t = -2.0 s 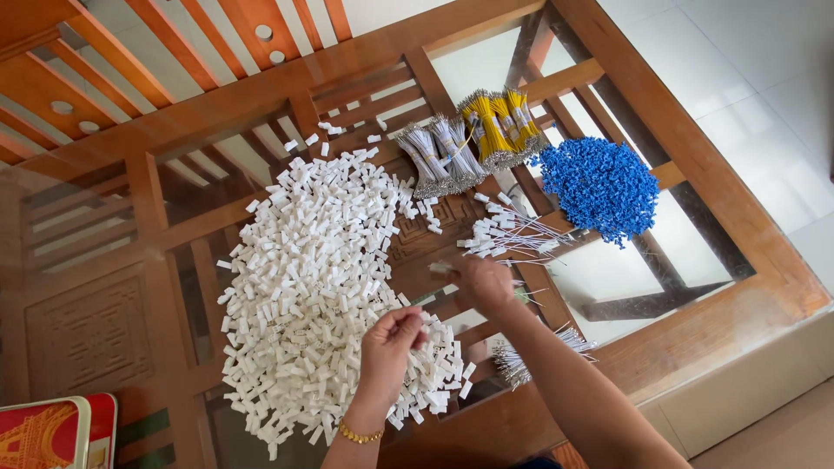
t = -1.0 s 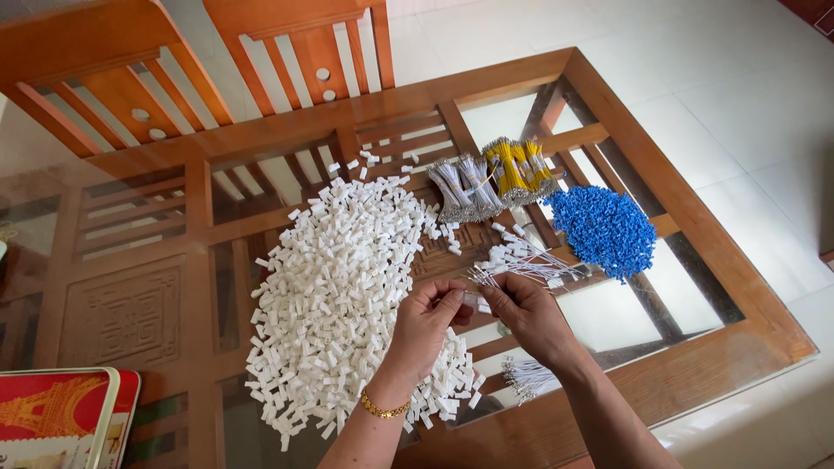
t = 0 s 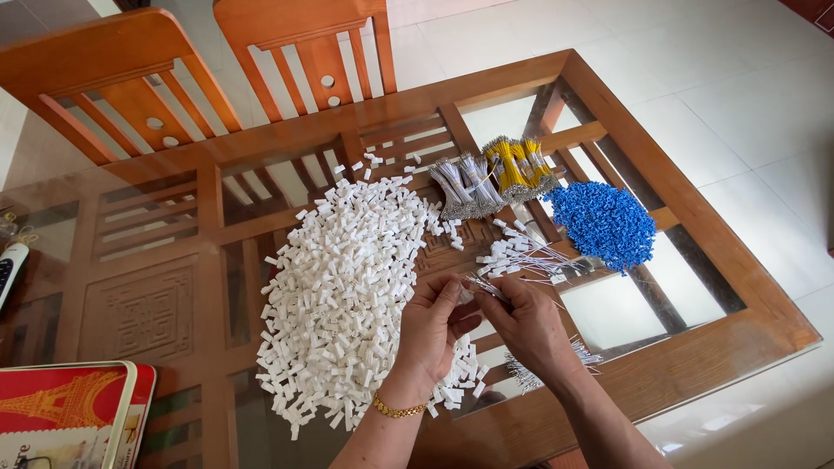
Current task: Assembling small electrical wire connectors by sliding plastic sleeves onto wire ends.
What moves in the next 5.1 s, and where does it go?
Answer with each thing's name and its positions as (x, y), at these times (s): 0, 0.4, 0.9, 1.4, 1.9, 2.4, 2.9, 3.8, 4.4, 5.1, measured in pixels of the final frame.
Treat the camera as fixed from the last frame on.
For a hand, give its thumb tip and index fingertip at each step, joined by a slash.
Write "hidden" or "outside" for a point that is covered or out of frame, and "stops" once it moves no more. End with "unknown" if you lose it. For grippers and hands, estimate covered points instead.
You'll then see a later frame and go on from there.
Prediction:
small bunch of white wires: (491, 289) (499, 285) (499, 292) (493, 287) (512, 292) (518, 276) (486, 282) (487, 291) (494, 293) (497, 293)
white plastic sleeve: (465, 294) (463, 291) (467, 302) (471, 300) (479, 307) hidden hidden hidden hidden hidden
white plastic sleeve: hidden hidden hidden hidden hidden hidden (419, 299) (467, 296) (466, 302) (461, 297)
left hand: (454, 286)/(454, 281) (459, 298)/(468, 278) (461, 305)/(465, 291) (462, 302)/(464, 293) (440, 274)/(436, 269) (455, 255)/(449, 250) (416, 286)/(418, 285) (467, 293)/(469, 295) (463, 296)/(467, 298) (460, 302)/(464, 283)
right hand: (479, 298)/(481, 298) (487, 297)/(493, 298) (489, 303)/(491, 308) (483, 301)/(487, 307) (502, 300)/(502, 299) (508, 276)/(508, 283) (482, 289)/(483, 297) (473, 300)/(477, 299) (482, 297)/(481, 305) (488, 305)/(490, 306)

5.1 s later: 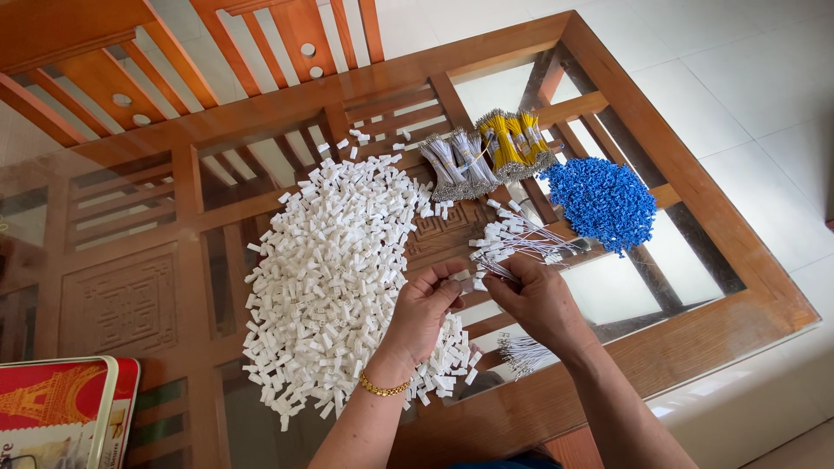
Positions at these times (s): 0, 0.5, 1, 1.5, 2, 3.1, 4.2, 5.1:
small bunch of white wires: (499, 271) (492, 277) (487, 273) (496, 272) (510, 253) (494, 278) (495, 283) (485, 280)
white plastic sleeve: hidden hidden hidden hidden (440, 292) (468, 285) (458, 280) (461, 279)
left hand: (460, 282)/(464, 262) (460, 283)/(470, 268) (463, 280)/(471, 269) (453, 280)/(460, 264) (438, 287)/(436, 271) (462, 287)/(466, 278) (447, 280)/(444, 269) (452, 281)/(452, 270)
right hand: (489, 284)/(492, 284) (485, 283)/(484, 282) (483, 286)/(484, 281) (485, 277)/(484, 279) (502, 259)/(499, 263) (480, 287)/(480, 288) stops

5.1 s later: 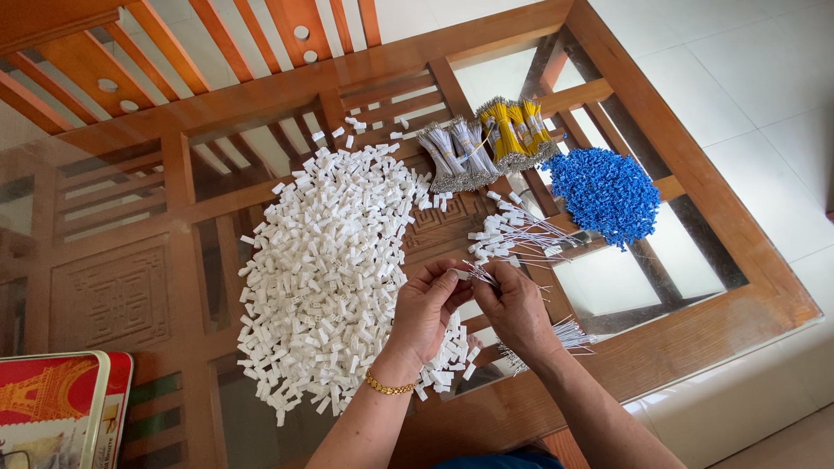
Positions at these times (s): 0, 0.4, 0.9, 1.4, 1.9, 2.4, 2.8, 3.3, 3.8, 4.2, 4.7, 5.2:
small bunch of white wires: (485, 275) (494, 268) (509, 251) (488, 281) (492, 282) (495, 280) (492, 279) (486, 280) (495, 267) (562, 230) (504, 279) (494, 281)
white plastic sleeve: (460, 274) (478, 277) hidden hidden hidden hidden hidden hidden hidden hidden hidden hidden
white plastic sleeve: hidden hidden hidden (460, 282) (463, 288) (458, 282) (464, 282) (464, 280) (476, 267) hidden hidden hidden
left hand: (451, 276)/(451, 264) (440, 280)/(434, 257) (448, 313)/(446, 316) (459, 285)/(463, 284) (459, 289)/(464, 288) (450, 280)/(453, 275) (452, 279)/(457, 276) (454, 278)/(458, 277) (469, 264)/(469, 265) (477, 270)/(463, 249) (459, 324)/(453, 316) (440, 278)/(452, 280)
right hand: (479, 284)/(475, 286) (485, 271)/(485, 269) (502, 256)/(503, 251) (472, 292)/(474, 294) (468, 294)/(470, 293) (483, 292)/(482, 292) (470, 293)/(475, 287) (471, 287)/(475, 296) (480, 273)/(483, 277) (558, 238)/(562, 224) (489, 283)/(490, 288) (472, 298)/(475, 293)

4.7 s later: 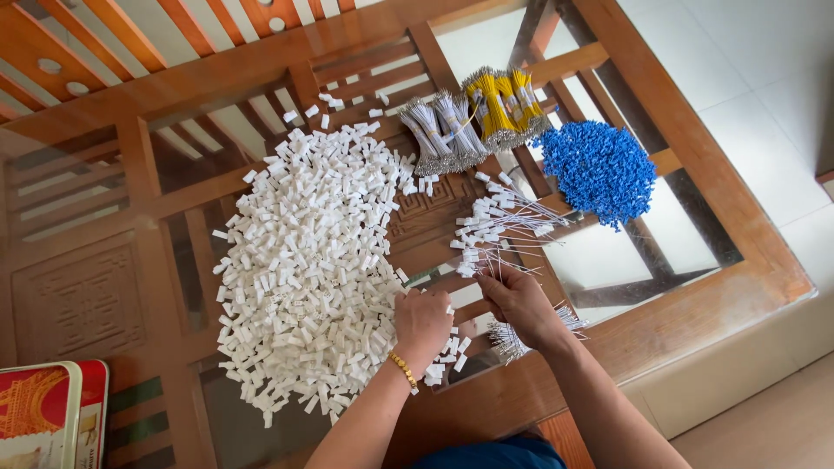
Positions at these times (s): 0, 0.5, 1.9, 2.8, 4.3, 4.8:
small bunch of white wires: (495, 270) (485, 276) (475, 277) (473, 283) (472, 290) (479, 284)
left hand: (450, 314)/(444, 307) (428, 274)/(441, 273) (428, 270)/(441, 273) (431, 275)/(440, 276) (438, 295)/(443, 293) (421, 287)/(428, 280)
right hand: (480, 275)/(480, 279) (461, 294)/(465, 288) (464, 290)/(465, 290) (461, 292)/(462, 291) (451, 307)/(460, 306) (459, 302)/(461, 301)

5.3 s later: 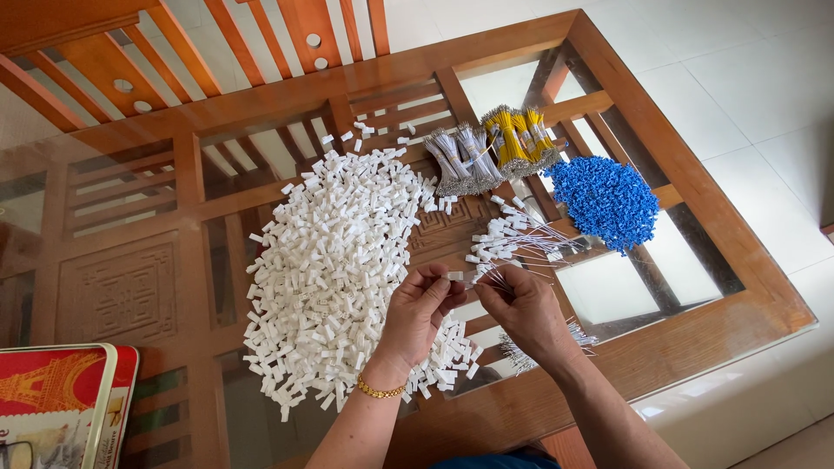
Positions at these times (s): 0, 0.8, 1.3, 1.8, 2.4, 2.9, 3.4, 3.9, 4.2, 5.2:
small bunch of white wires: (495, 278) (486, 285) (488, 282) (505, 260) (499, 268) (495, 274) (494, 280) (488, 281) (486, 280) (481, 283)
left hand: (445, 281)/(446, 270) (449, 288)/(454, 274) (455, 283)/(458, 271) (457, 313)/(441, 300) (461, 279)/(462, 272) (443, 278)/(446, 266) (444, 280)/(448, 263) (450, 283)/(453, 266) (449, 284)/(453, 268) (454, 289)/(457, 273)
right hand: (478, 294)/(480, 288) (479, 293)/(477, 286) (472, 291)/(476, 283) (496, 263)/(496, 257) (489, 281)/(489, 280) (476, 288)/(480, 277) stops

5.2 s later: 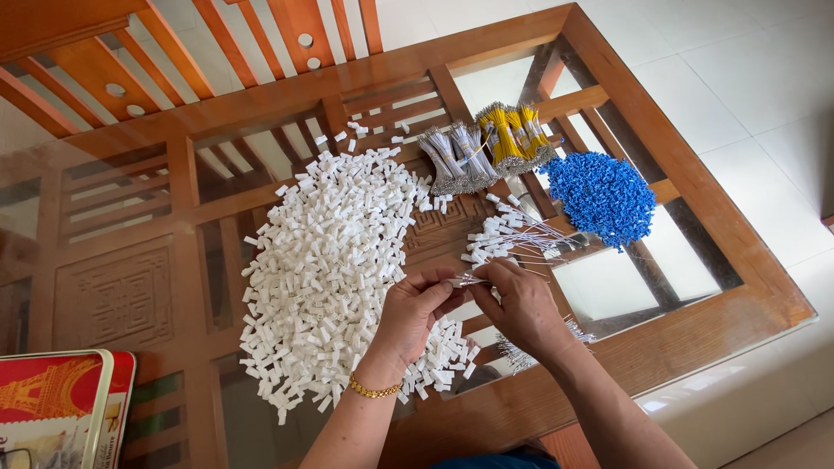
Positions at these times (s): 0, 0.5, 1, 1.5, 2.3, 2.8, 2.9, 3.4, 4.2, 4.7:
small bunch of white wires: (477, 280) (491, 265) (515, 254) (487, 278) (483, 280) (477, 288) (476, 280) (477, 289) (499, 263) (514, 255)
white plastic sleeve: (455, 281) (476, 279) hidden hidden hidden hidden hidden hidden hidden hidden
white plastic sleeve: hidden hidden hidden (467, 278) (449, 277) (453, 281) (451, 280) (458, 283) hidden hidden
left hand: (450, 287)/(453, 270) (459, 291)/(438, 265) (471, 351)/(463, 341) (464, 281)/(467, 275) (436, 264)/(441, 276) (439, 266)/(441, 281) (438, 264)/(440, 281) (449, 270)/(443, 284) (468, 316)/(459, 305) (461, 329)/(446, 315)
right hand: (471, 287)/(475, 279) (482, 268)/(484, 260) (505, 257)/(509, 258) (465, 295)/(469, 291) (467, 288)/(475, 283) (469, 293)/(462, 285) (469, 289)/(467, 278) (474, 290)/(479, 288) (493, 265)/(494, 261) (504, 260)/(509, 253)

